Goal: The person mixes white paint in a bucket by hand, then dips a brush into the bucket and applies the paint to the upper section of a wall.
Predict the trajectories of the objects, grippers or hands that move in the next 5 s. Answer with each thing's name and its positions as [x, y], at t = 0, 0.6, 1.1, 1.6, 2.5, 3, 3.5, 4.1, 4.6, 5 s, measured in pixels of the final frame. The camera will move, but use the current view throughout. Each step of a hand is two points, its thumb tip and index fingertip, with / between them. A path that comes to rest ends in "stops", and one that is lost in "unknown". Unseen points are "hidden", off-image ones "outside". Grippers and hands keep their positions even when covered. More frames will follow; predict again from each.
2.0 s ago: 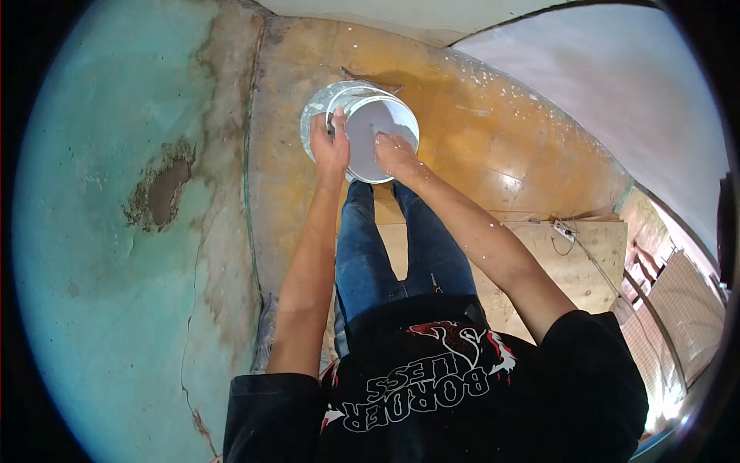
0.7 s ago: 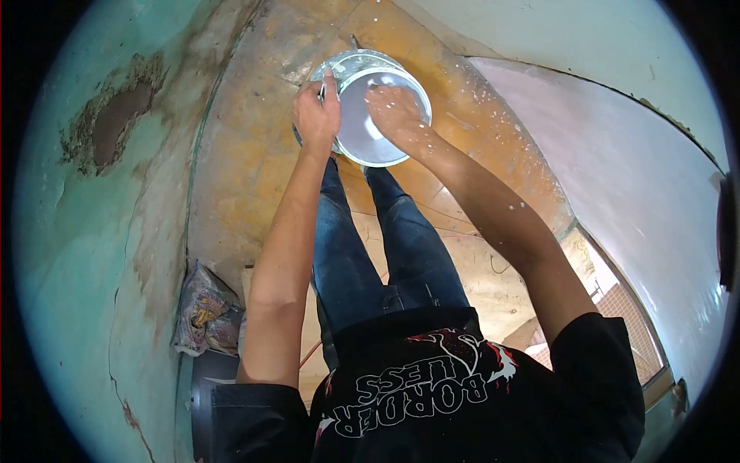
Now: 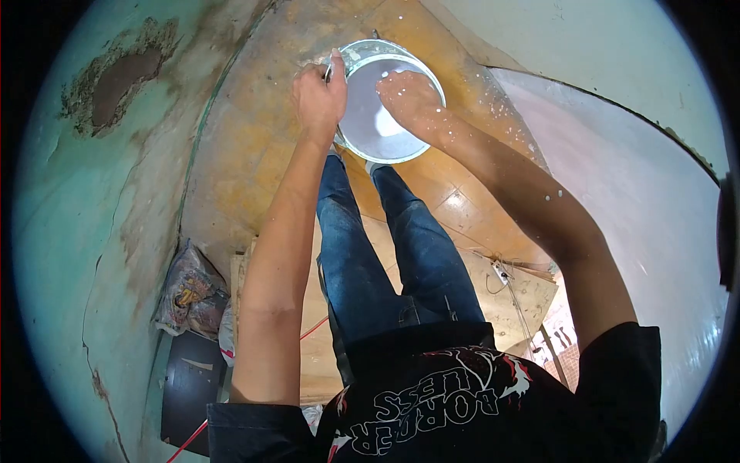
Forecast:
right hand: [393, 100]/[390, 98] [385, 120]/[383, 119] [361, 121]/[361, 122] [386, 92]/[385, 91] [368, 106]/[371, 105] [395, 104]/[394, 104] [372, 137]/[375, 135] [363, 112]/[364, 112] [393, 98]/[395, 97] [379, 128]/[379, 126]

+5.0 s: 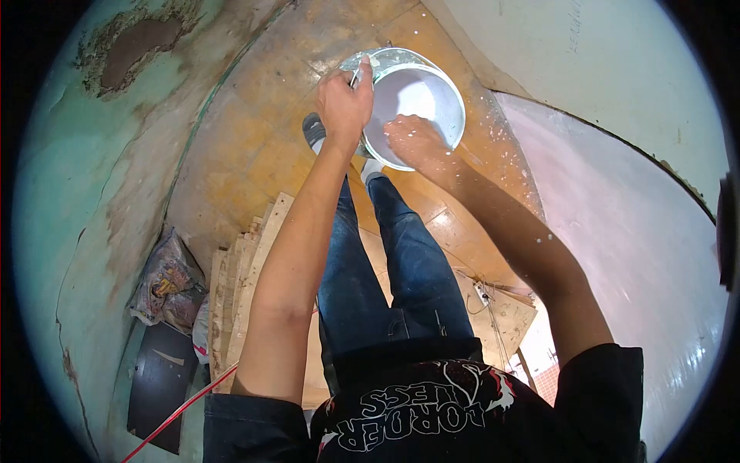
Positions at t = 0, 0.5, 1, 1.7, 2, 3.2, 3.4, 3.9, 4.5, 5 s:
wide paintbrush: hidden hidden hidden [392, 110] [394, 126] [404, 116] [405, 115] [387, 130] [381, 123] [387, 120]
right hand: [395, 135]/[394, 133] [385, 129]/[387, 129] [395, 116]/[395, 115] [394, 113]/[398, 111] [399, 136]/[404, 135] [384, 138]/[390, 137] [409, 129]/[416, 125] [393, 140]/[395, 139] [385, 135]/[389, 131] [391, 122]/[396, 119]

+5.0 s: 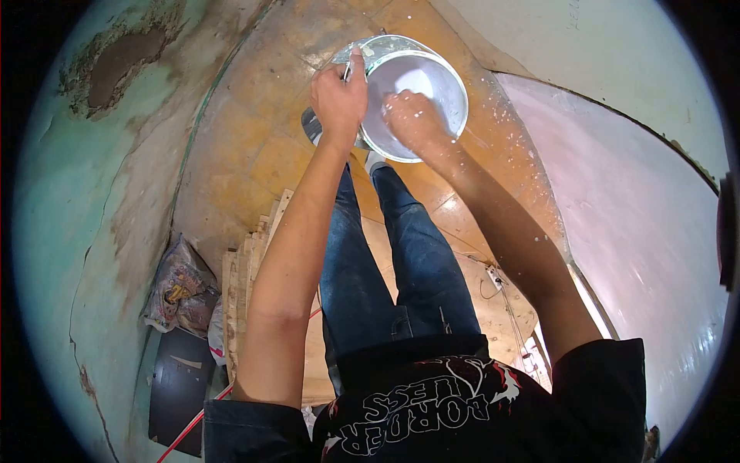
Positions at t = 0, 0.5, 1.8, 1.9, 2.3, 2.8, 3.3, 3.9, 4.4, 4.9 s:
wide paintbrush: [385, 109] [409, 90] [407, 100] [414, 82] [389, 119] [391, 104] [412, 78] [418, 82] [397, 99] [406, 103]
right hand: [389, 111]/[395, 107] [415, 103]/[416, 101] [416, 115]/[416, 116] [419, 102]/[418, 102] [397, 127]/[399, 126] [398, 113]/[399, 112] [422, 94]/[426, 94] [426, 98]/[429, 97] [409, 117]/[409, 119] [408, 114]/[417, 111]

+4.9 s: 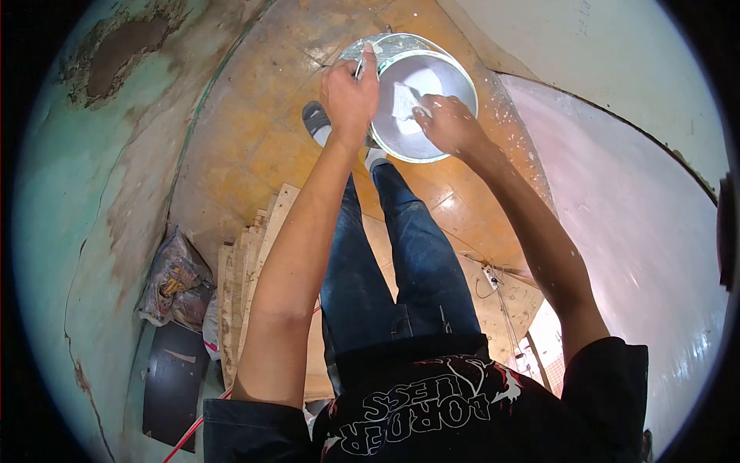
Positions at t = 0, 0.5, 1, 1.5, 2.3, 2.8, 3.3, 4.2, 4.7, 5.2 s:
wide paintbrush: [414, 101] [469, 130] [468, 143] [470, 145] [461, 156] [464, 156] [459, 159] [455, 163] [448, 162] [449, 164]
left hand: [370, 49]/[359, 73] [376, 51]/[362, 76] [379, 54]/[363, 77] [380, 61]/[366, 84] [376, 58]/[366, 79] stops
right hand: [417, 113]/[425, 110] [487, 164]/[497, 153] [479, 176]/[483, 167] [479, 177]/[487, 176] [471, 186]/[479, 185] [472, 186]/[480, 185] [468, 187]/[476, 185] [464, 189]/[474, 189] [468, 190]/[475, 180] [465, 190]/[472, 181]

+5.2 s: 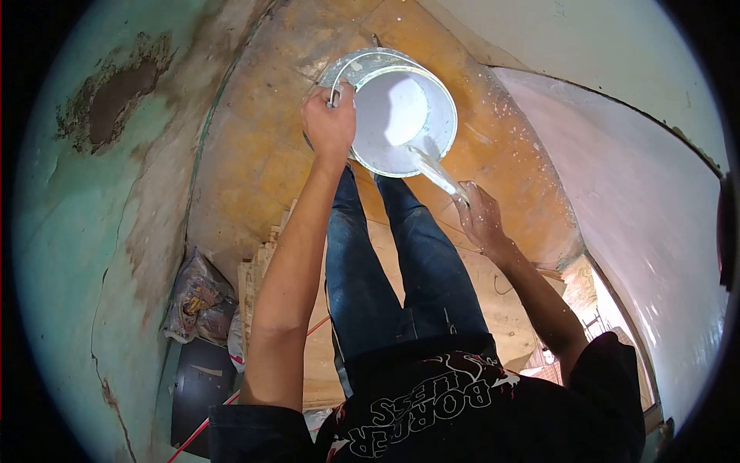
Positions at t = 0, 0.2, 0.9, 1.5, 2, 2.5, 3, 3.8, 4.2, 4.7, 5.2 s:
wide paintbrush: [435, 172] [435, 171] [439, 175] [437, 173] [439, 170] [438, 172] [440, 174] [435, 176] [422, 156] [400, 126] [397, 91]
right hand: [454, 197]/[460, 187] [454, 198]/[461, 191] [454, 199]/[461, 193] [452, 201]/[461, 200] [452, 201]/[461, 201] [450, 203]/[459, 201] [449, 204]/[458, 202] [448, 204]/[456, 199] [449, 201]/[459, 199] [419, 165]/[426, 154] [388, 101]/[398, 104]

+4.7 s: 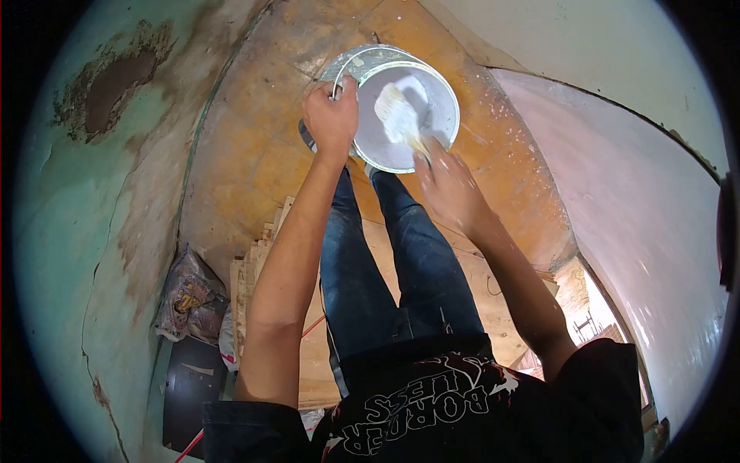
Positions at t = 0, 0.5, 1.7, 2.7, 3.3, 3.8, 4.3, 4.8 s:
wide paintbrush: [402, 120] [398, 87] [382, 90] [393, 95] hidden hidden [394, 87] [382, 125]
right hand: [421, 159]/[428, 148] [390, 96]/[399, 100] [397, 102]/[391, 101] [406, 111]/[404, 109] [378, 121]/[379, 121] [392, 110]/[387, 102] [401, 95]/[398, 81] [391, 132]/[385, 120]

